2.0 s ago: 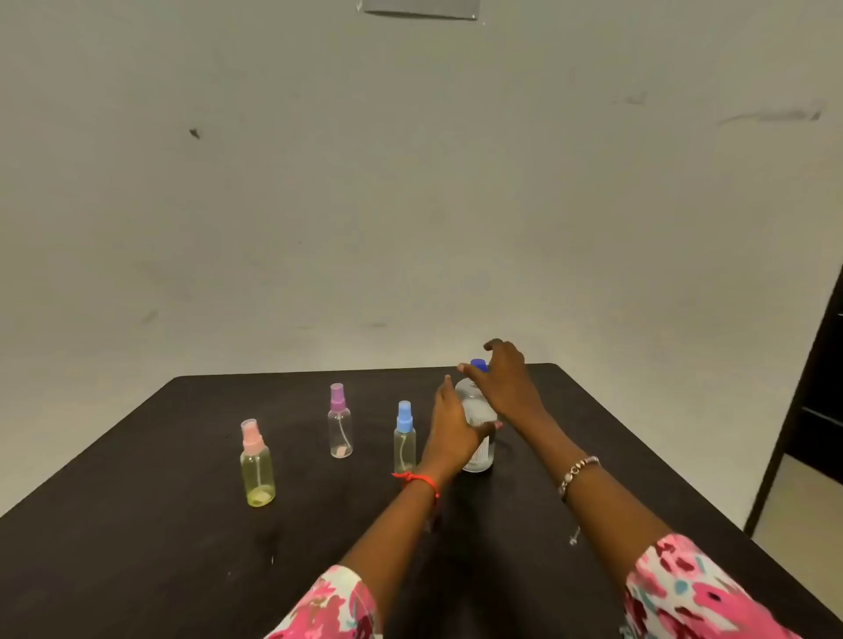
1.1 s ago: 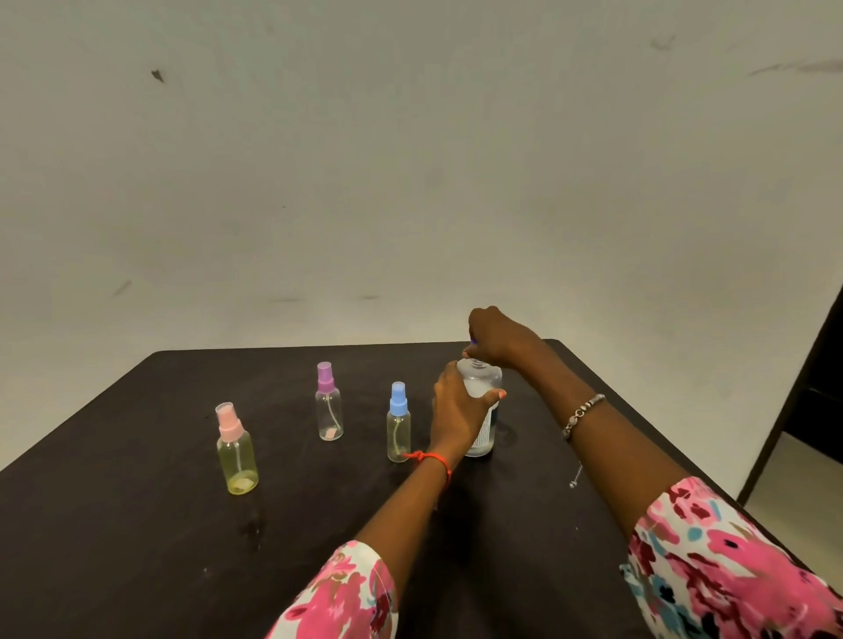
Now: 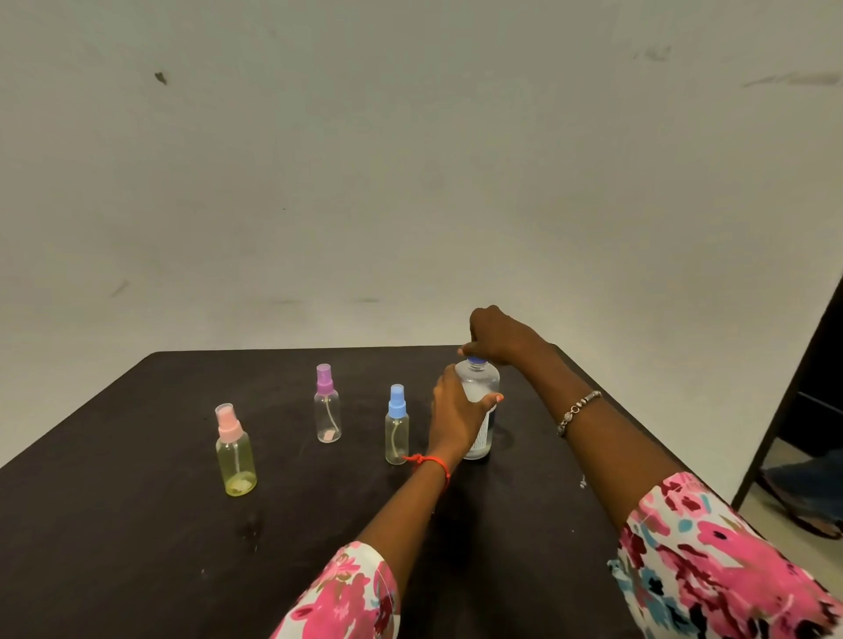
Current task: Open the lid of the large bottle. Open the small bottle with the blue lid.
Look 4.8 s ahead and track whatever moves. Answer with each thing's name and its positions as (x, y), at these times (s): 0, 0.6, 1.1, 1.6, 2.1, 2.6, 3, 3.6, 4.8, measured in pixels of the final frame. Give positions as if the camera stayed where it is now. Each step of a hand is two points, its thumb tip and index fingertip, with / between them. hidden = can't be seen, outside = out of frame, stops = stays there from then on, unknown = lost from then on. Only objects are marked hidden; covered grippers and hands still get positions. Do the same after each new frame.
dark blue screw cap: (476, 358) (523, 430) (525, 484) stops
small yellowish clear bottle (blue-lid bottle): (396, 439) (396, 439) (396, 433) (396, 427) (396, 439) (390, 429) (387, 432) (367, 430) (391, 444)
light blue spray lid with tube: (396, 401) (396, 401) (396, 401) (396, 395) (396, 405) (392, 388) (402, 384) (435, 471) (431, 495)
left hand: (499, 391)/(465, 368) (506, 420)/(438, 362) (434, 445)/(420, 424) (400, 426)/(401, 419) (408, 429)/(401, 419) (395, 421)/(392, 413) (397, 432)/(389, 418) (386, 427)/(373, 423) (411, 434)/(401, 434)
right hand: (458, 351)/(475, 343) (523, 440)/(527, 428) (498, 449)/(516, 441) (379, 404)/(406, 400) (400, 410)/(382, 406) (371, 403)/(391, 395) (401, 398)/(392, 401) (434, 469)/(440, 468) (445, 408)/(484, 385)

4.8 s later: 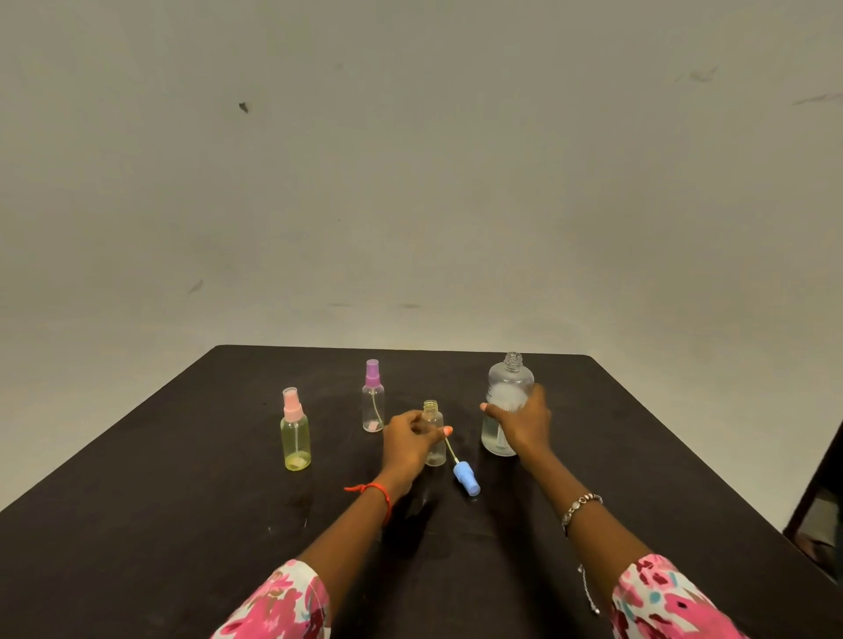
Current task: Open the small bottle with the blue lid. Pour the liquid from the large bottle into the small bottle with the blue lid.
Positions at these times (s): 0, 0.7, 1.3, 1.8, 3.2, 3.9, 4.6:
large clear bottle: (507, 404) (505, 316) (511, 286) stops
small yellowish clear bottle (blue-lid bottle): (432, 433) (426, 350) (440, 324) (442, 322) (447, 328) stops
left hand: (451, 426)/(441, 426) (444, 340)/(420, 324) (458, 316)/(434, 301) (462, 315)/(439, 300) (465, 318)/(440, 304) (463, 321)/(438, 306) (460, 323)/(435, 308)
right hand: (482, 406)/(520, 388) (486, 349)/(506, 290) (501, 321)/(502, 256) (507, 315)/(502, 249) stops

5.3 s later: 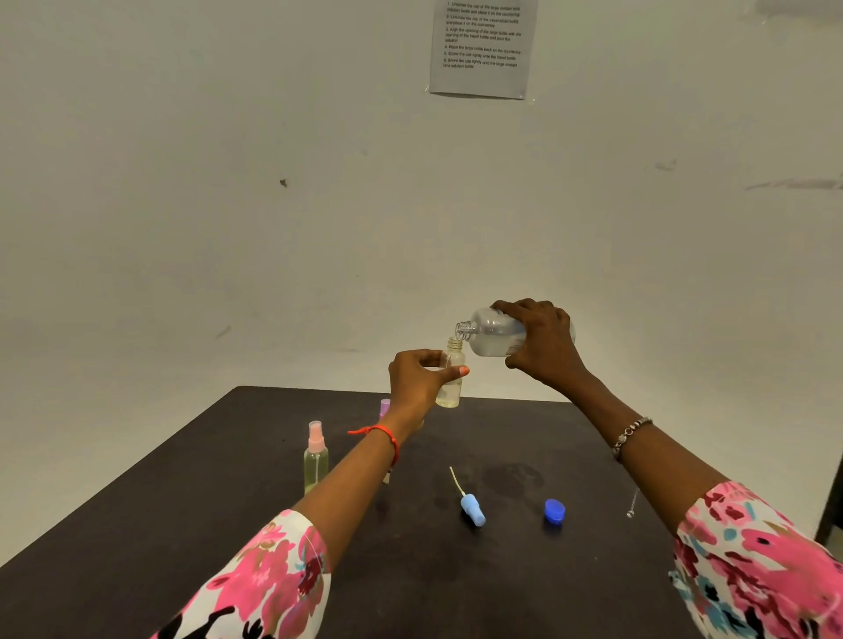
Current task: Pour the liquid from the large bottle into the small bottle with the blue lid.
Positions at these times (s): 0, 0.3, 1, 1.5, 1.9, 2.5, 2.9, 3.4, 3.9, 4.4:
large clear bottle: (508, 332) (508, 334) (508, 335) (505, 335) (507, 335) (513, 339) (514, 340) (518, 341) (516, 342) (510, 359)
right hand: (506, 360)/(496, 308) (506, 361)/(495, 308) (505, 361)/(495, 309) (505, 361)/(493, 309) (504, 363)/(494, 309) (507, 365)/(495, 311) (506, 363)/(495, 311) (513, 363)/(499, 312) (511, 362)/(500, 311) (490, 382)/(506, 331)

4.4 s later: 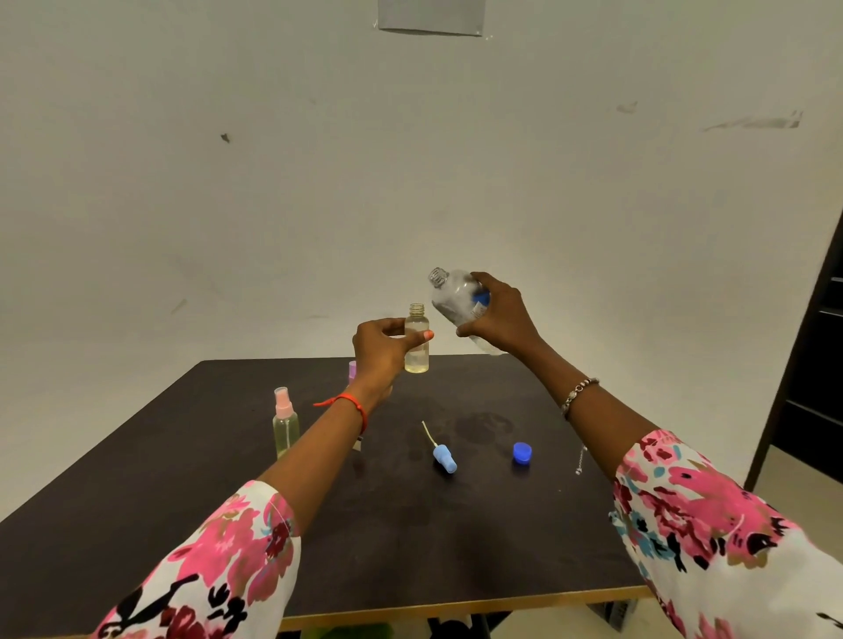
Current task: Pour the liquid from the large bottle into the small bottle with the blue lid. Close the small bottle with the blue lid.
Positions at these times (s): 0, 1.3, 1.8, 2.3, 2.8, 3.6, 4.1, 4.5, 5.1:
large clear bottle: (469, 308) (482, 395) stops
small yellowish clear bottle (blue-lid bottle): (416, 339) (411, 361) (404, 358) (408, 350) (407, 350) (405, 349) (409, 350) stops
light blue spray lid with tube: (444, 457) (444, 457) (448, 340) (429, 248) (411, 280) (403, 305) (406, 306) stops
left hand: (433, 332)/(413, 321) (427, 354)/(410, 345) (419, 349)/(400, 340) (422, 342)/(402, 330) (423, 338)/(402, 328) (421, 338)/(401, 328) (424, 338)/(404, 330) stops
right hand: (454, 335)/(469, 284) (455, 421)/(434, 416) (445, 335)/(446, 342) (422, 245)/(428, 253) (401, 283)/(415, 292) (404, 313)/(403, 297) (405, 311)/(402, 298) (408, 282)/(419, 324) (406, 311)/(408, 306)

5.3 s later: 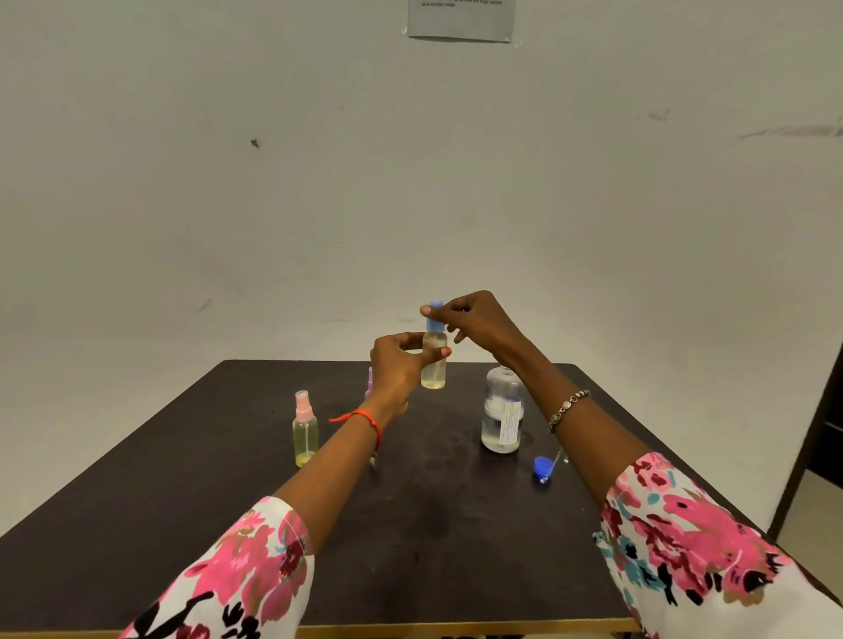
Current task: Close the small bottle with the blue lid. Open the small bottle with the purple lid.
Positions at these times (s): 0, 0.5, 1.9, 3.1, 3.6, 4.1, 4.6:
small yellowish clear bottle (blue-lid bottle): (435, 357) (432, 361) (430, 378) (439, 432) stops
light blue spray lid with tube: (435, 316) (435, 319) (435, 340) (443, 397) stops
small clear bottle (purple-lid bottle): hidden hidden hidden (375, 405) (377, 408) (382, 395) (391, 395)
purple spray lid with tube: (370, 377) (370, 377) (370, 377) (370, 377) (378, 374) (382, 353) (394, 350)
left hand: (451, 345)/(431, 334) (449, 348)/(429, 337) (446, 377)/(429, 358) (401, 420)/(362, 400) (378, 400)/(378, 392) (387, 388)/(379, 371) (401, 387)/(385, 370)
right hand: (427, 311)/(432, 321) (425, 318)/(427, 318) (425, 352)/(434, 351) (374, 373)/(386, 348) (376, 386)/(381, 383) (368, 368)/(376, 358) (384, 367)/(392, 361)

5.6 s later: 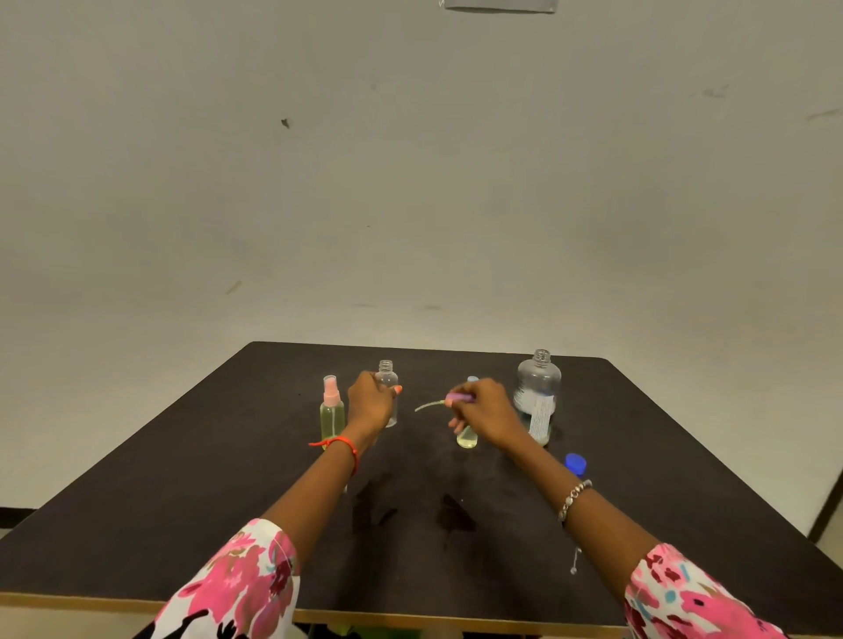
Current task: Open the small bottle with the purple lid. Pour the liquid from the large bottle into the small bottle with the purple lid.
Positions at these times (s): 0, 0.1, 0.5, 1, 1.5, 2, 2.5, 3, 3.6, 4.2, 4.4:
large clear bottle: (536, 398) (536, 398) (536, 398) (536, 398) (534, 396) (534, 373) (509, 291) (501, 277) stops
small clear bottle (purple-lid bottle): (387, 393) (389, 393) (400, 395) (404, 394) (411, 383) (417, 358) (423, 335) (428, 322) stops
purple spray lid with tube: (458, 398) (453, 421) (450, 457) stops
left hand: (394, 385)/(381, 381) (396, 385)/(383, 380) (408, 388)/(395, 381) (414, 387)/(398, 378) (423, 373)/(403, 364) (433, 351)/(411, 335) (438, 329)/(418, 313) (442, 317)/(424, 302) stops
right hand: (453, 402)/(452, 403) (443, 427)/(444, 423) (436, 462)/(441, 451) (427, 466)/(438, 439) (520, 369)/(566, 352) (504, 367)/(542, 345) (479, 318)/(498, 264) (475, 307)/(485, 248) (476, 307)/(477, 246) stops

